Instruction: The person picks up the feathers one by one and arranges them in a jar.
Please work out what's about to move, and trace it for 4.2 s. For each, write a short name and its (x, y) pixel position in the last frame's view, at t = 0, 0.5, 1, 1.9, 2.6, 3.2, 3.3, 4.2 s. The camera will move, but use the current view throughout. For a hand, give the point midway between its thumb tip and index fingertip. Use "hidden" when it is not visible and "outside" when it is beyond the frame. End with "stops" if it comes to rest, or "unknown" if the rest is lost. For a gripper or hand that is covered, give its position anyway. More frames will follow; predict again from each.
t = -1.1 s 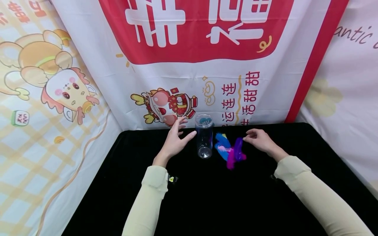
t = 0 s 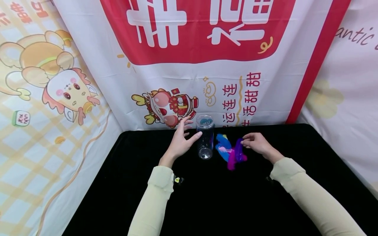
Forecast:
dark purple feather: (239, 149) (239, 149) (239, 149) (240, 149) (237, 148) (236, 146) (236, 145) (238, 135)
left hand: (193, 124) (194, 124) (197, 124) (201, 123) stops
right hand: (239, 140) (238, 142) (237, 142) (237, 140) (235, 138) (234, 136) (234, 136) (237, 126)

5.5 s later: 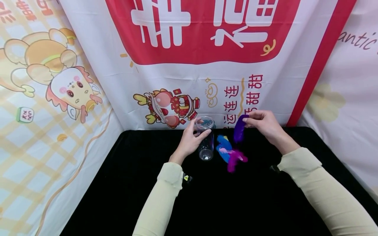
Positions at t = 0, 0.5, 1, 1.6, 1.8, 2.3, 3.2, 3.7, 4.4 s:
dark purple feather: (239, 128) (238, 125) (236, 122) (232, 119) (232, 118) (230, 115) (226, 111) (224, 110) (221, 109)
right hand: (240, 119) (239, 115) (238, 113) (234, 110) (234, 109) (232, 106) (229, 103) (227, 101) (225, 100)

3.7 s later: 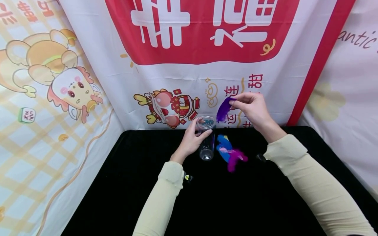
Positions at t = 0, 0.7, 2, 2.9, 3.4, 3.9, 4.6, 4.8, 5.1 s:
dark purple feather: (224, 109) (221, 108) (218, 112) (215, 116) (213, 118) (212, 120) (210, 121) stops
right hand: (227, 101) (224, 100) (221, 104) (218, 109) (217, 110) (215, 113) (212, 115) stops

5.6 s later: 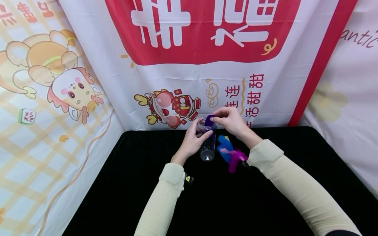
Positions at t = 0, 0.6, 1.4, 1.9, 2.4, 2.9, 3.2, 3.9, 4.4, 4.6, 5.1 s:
dark purple feather: (209, 124) (207, 127) (207, 148) stops
right hand: (208, 118) (204, 120) (207, 121) (210, 120) (214, 119) (218, 121) (221, 122) (224, 126) (228, 128) (229, 129) (233, 133)

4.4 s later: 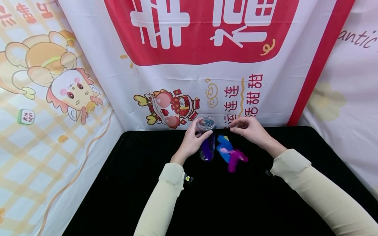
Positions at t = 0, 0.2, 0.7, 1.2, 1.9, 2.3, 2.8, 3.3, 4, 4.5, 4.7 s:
fluffy magenta feather: (233, 163) (233, 163) (233, 163) (233, 163) (233, 163) (233, 163) (233, 163) (233, 162) (233, 161) (233, 154) (235, 152)
right hand: (227, 128) (228, 129) (232, 133) (235, 138) (237, 144) (237, 147) (237, 150) (236, 153) (235, 152) (234, 145) (235, 142)

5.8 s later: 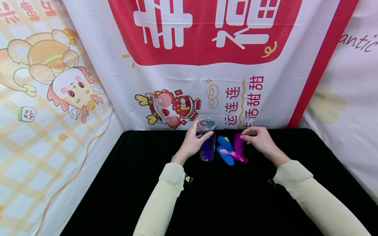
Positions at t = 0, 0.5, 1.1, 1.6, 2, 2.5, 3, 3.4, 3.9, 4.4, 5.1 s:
fluffy magenta feather: (239, 145) (239, 142) (238, 140) (236, 137) (236, 136) (234, 133) (232, 132) (231, 130) (229, 127) (227, 126) (225, 123)
right hand: (238, 136) (238, 132) (237, 129) (235, 126) (234, 124) (233, 122) (231, 121) (231, 118) (229, 116) (227, 115) (226, 111)

